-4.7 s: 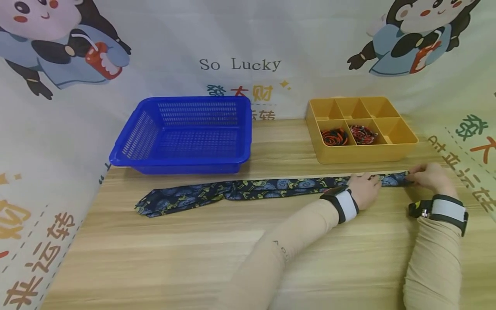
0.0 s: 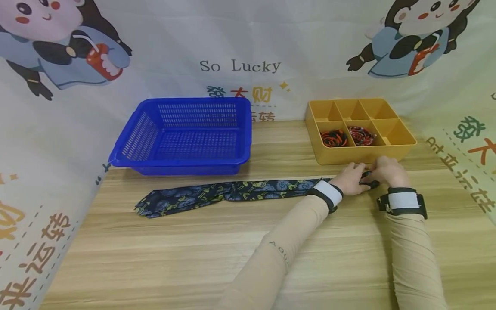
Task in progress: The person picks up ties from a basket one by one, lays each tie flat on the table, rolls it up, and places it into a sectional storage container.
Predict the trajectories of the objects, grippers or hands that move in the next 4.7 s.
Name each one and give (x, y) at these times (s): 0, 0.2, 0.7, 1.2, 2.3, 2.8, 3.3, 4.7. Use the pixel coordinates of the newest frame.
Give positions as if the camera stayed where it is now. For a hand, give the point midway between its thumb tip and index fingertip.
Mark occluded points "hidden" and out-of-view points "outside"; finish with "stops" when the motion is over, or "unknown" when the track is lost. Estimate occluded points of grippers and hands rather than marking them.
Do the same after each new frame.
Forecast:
navy patterned necktie: (256, 189) (254, 189) (254, 190) (253, 191) (249, 191) (248, 191) (246, 191) (241, 190)
left hand: (354, 176) (355, 176) (352, 178) (354, 178) (344, 182) (343, 179) (339, 181) (328, 181)
right hand: (354, 178) (355, 177) (355, 177) (354, 176) (344, 172) unknown

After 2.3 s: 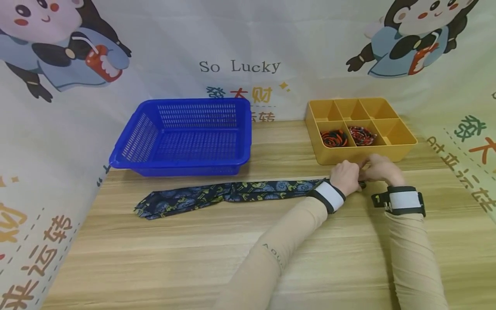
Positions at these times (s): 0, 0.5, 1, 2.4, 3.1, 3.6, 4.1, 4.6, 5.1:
navy patterned necktie: (250, 191) (248, 192) (246, 191) (241, 191) (238, 191) (236, 191) (234, 191) (231, 192) (230, 192)
left hand: (345, 182) (343, 179) (339, 181) (328, 181) (319, 183) (315, 181) (318, 182) (313, 183) (305, 182)

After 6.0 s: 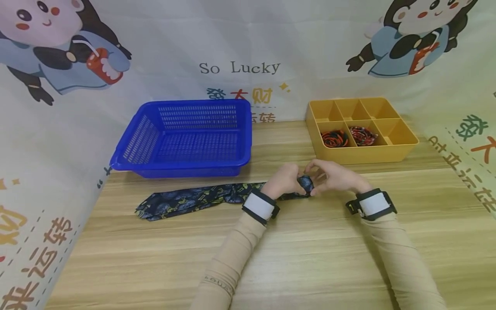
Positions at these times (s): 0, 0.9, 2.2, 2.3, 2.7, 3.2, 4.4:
navy patterned necktie: (222, 193) (220, 197) (224, 199) (226, 198) (227, 198) (231, 197) (235, 197)
left hand: (292, 186) (274, 188) (273, 185) (277, 185) (275, 187) (295, 182) (299, 186)
right hand: (299, 182) (302, 182) (311, 182) (308, 182) (301, 184) (299, 177) (303, 179)

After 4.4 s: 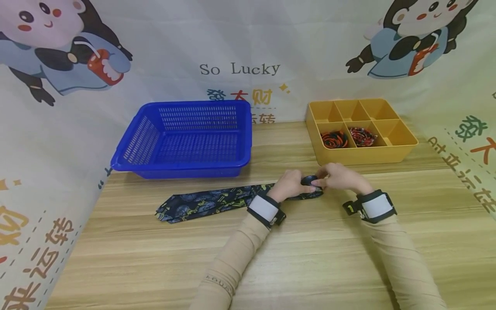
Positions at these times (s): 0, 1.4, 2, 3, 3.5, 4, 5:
left hand: (299, 187) (292, 189) (288, 190) (293, 189) (292, 188) (285, 188) (280, 186)
right hand: (303, 180) (294, 183) (289, 182) (294, 181) (292, 181) (290, 181) (294, 184)

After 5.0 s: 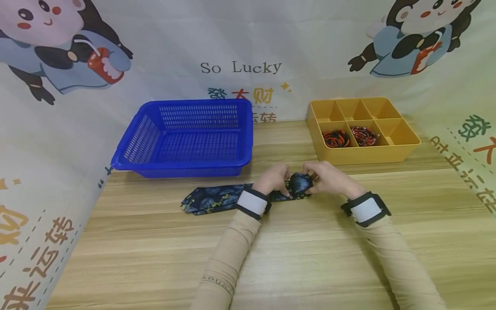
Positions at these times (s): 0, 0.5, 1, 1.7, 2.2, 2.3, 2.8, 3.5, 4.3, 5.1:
navy patterned necktie: (233, 195) (233, 196) (227, 197) (234, 196) (230, 195) (229, 194) (227, 192) (287, 197) (283, 198) (290, 199)
left hand: (281, 186) (293, 181) (283, 179) (290, 183) (286, 183) (287, 183) (286, 180) (291, 181) (290, 182) (293, 187)
right hand: (295, 183) (291, 182) (285, 183) (288, 183) (291, 178) (291, 179) (289, 176) (297, 174) (289, 180) (296, 185)

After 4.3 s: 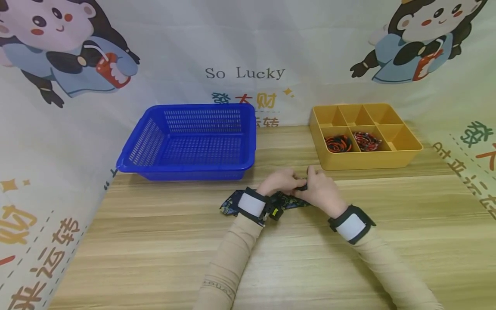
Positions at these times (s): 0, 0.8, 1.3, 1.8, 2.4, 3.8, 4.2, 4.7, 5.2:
navy patterned necktie: (285, 201) (293, 202) (293, 203) (295, 202) (292, 201) (298, 197) (301, 196) (298, 198) (302, 200)
left hand: (293, 185) (296, 190) (289, 192) (291, 189) (289, 190) (272, 193) (274, 194) (286, 184) (299, 186)
right hand: (291, 184) (298, 189) (297, 192) (296, 183) (292, 179) (308, 176) (316, 175) (306, 179) (305, 180)

